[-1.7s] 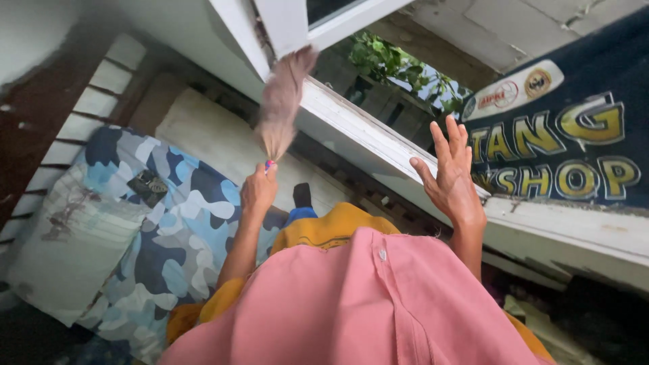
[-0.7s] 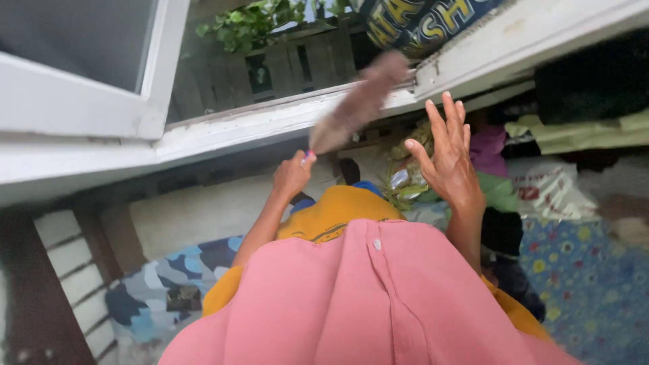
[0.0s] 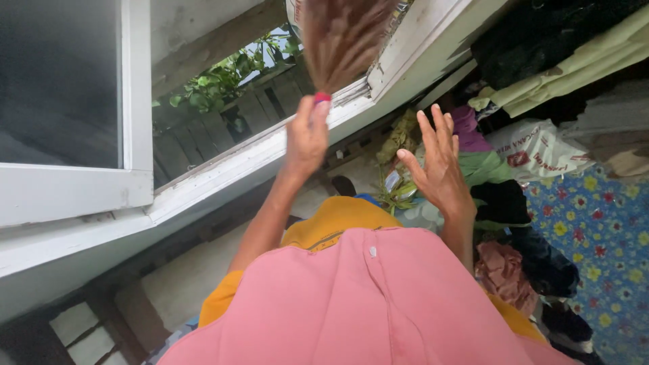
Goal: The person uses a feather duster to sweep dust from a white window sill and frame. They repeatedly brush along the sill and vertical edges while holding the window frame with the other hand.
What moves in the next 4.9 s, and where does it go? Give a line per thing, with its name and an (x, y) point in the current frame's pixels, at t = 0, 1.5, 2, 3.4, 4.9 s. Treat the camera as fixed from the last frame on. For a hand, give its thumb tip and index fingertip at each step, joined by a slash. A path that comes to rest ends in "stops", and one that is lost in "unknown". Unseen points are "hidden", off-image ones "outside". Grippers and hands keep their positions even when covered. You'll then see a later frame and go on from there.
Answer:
brown feather duster: (337, 46) (202, 122) (232, 179) (161, 250) (167, 290)
left hand: (326, 109)/(328, 112) (223, 177)/(218, 187) (243, 238)/(245, 245) (204, 305)/(212, 310) (220, 308)/(233, 308)
right hand: (402, 151)/(421, 113) (395, 146)/(409, 108) (324, 162)/(319, 124) (262, 213)/(239, 183) (253, 222)/(225, 195)

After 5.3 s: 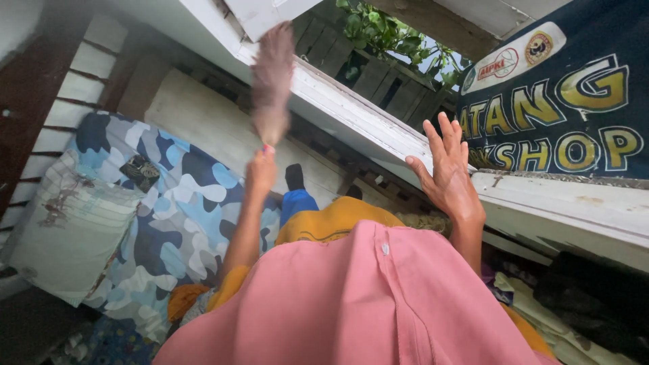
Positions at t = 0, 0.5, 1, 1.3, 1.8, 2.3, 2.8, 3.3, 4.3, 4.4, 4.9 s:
brown feather duster: (272, 89) (288, 90) (384, 119) (446, 143) (460, 157) outside outside outside outside outside outside
left hand: (271, 154)/(269, 157) (293, 156)/(291, 161) (341, 157)/(332, 163) (378, 175)/(367, 173) (384, 173)/(372, 170) (305, 13)/(296, 22) outside outside outside (183, 5)/(161, 7) outside
right hand: (407, 159)/(424, 123) (430, 167)/(454, 136) (463, 200)/(498, 178) (466, 222)/(505, 206) (468, 234)/(506, 222) (459, 187)/(494, 168) (461, 164)/(490, 148) (452, 167)/(485, 156) (412, 116)/(432, 83) (405, 117)/(427, 86) (392, 123)/(411, 92)

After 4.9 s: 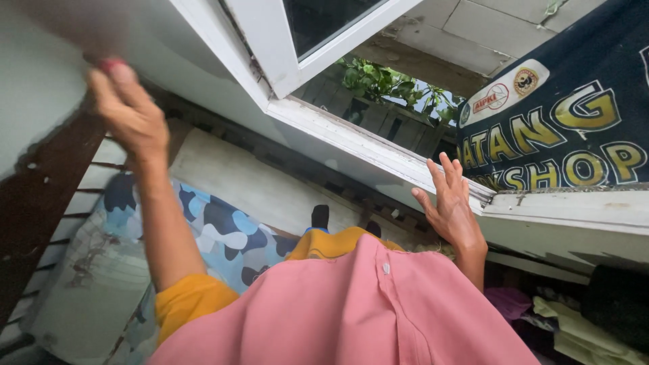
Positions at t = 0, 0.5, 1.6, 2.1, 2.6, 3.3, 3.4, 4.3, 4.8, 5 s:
brown feather duster: (86, 25) (274, 151) (290, 29) outside (377, 83) (497, 202) (479, 200) (464, 218) (414, 209) (345, 167)
left hand: (125, 78)/(129, 75) (269, 204)/(263, 213) (272, 78)/(260, 79) outside (357, 77)/(343, 75) (424, 207)/(410, 206) (424, 205)/(411, 206) (402, 236)/(392, 233) (363, 243)/(353, 246) (321, 234)/(315, 240)
right hand: (414, 190)/(428, 161) (405, 193)/(417, 165) (427, 206)/(447, 182) (456, 221)/(477, 203) (459, 217)/(485, 203) (466, 234)/(492, 219) (474, 246)/(501, 232) (524, 329)/(559, 318) (479, 281)/(502, 257) (463, 272)/(482, 243)

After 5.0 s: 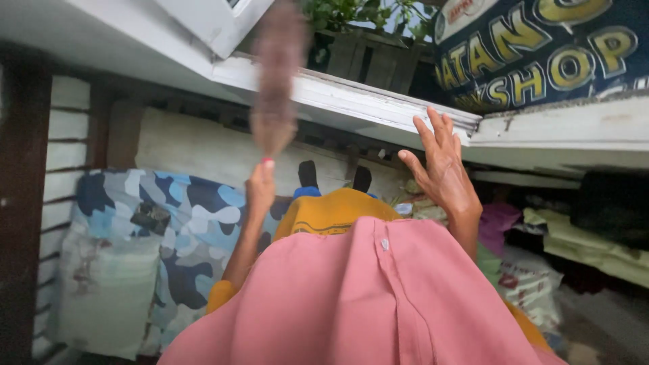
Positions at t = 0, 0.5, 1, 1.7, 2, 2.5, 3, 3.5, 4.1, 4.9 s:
brown feather duster: (276, 86) (218, 74) (167, 109) (240, 99) (262, 103) (275, 80) outside outside outside outside
left hand: (271, 165)/(270, 173) (218, 155)/(218, 160) (210, 175)/(214, 181) (235, 172)/(237, 182) (237, 158)/(236, 169) (245, 137)/(240, 148) (175, 10)/(165, 20) outside outside outside
right hand: (399, 155)/(414, 120) (350, 147)/(356, 111) (340, 146)/(344, 110) (341, 145)/(345, 109) (344, 144)/(348, 107) (349, 139)/(356, 103) (383, 133)/(393, 98) (402, 136)/(422, 108) (408, 133)/(431, 108) (403, 135)/(420, 104)

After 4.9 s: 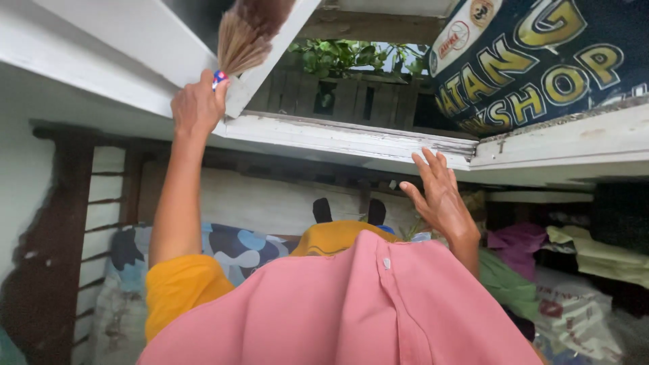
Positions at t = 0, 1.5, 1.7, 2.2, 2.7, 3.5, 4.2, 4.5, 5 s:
brown feather duster: (248, 35) (15, 199) (154, 173) (198, 204) (240, 170) (437, 194) (430, 142) (606, 193) (467, 179)
left hand: (228, 86)/(211, 89) (82, 234)/(91, 233) (205, 239)/(206, 244) (224, 258)/(230, 266) (250, 230)/(251, 237) (370, 230)/(362, 229) (398, 184)/(388, 189) (543, 229)/(531, 230) (417, 221)/(410, 231)
right hand: (401, 186)/(413, 156) (339, 198)/(338, 166) (335, 201)/(333, 168) (317, 215)/(313, 182) (328, 216)/(332, 183) (407, 249)/(426, 222) (466, 271)/(494, 250) (504, 282)/(534, 265) (500, 282)/(529, 262)

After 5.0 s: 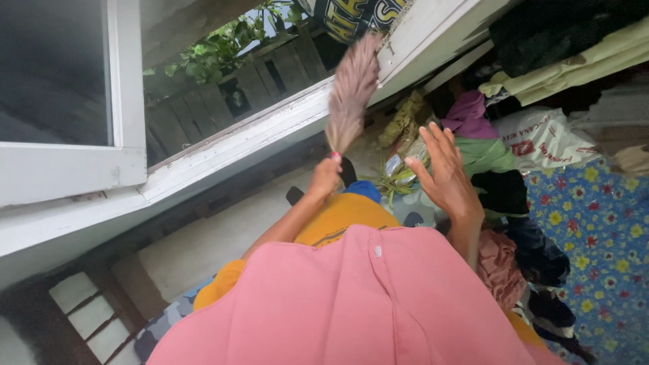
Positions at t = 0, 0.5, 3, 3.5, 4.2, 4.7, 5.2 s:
brown feather duster: (352, 93) (266, 118) hidden (5, 77) outside (131, 241) outside
left hand: (338, 157)/(340, 169) (272, 185)/(273, 188) outside (4, 140)/(2, 159) outside (139, 308)/(141, 323) outside
right hand: (409, 162)/(421, 130) (371, 160)/(373, 126) (294, 149)/(296, 116) (287, 146)/(282, 114) (280, 159)/(259, 133) (277, 170)/(258, 141) (269, 186)/(248, 158)

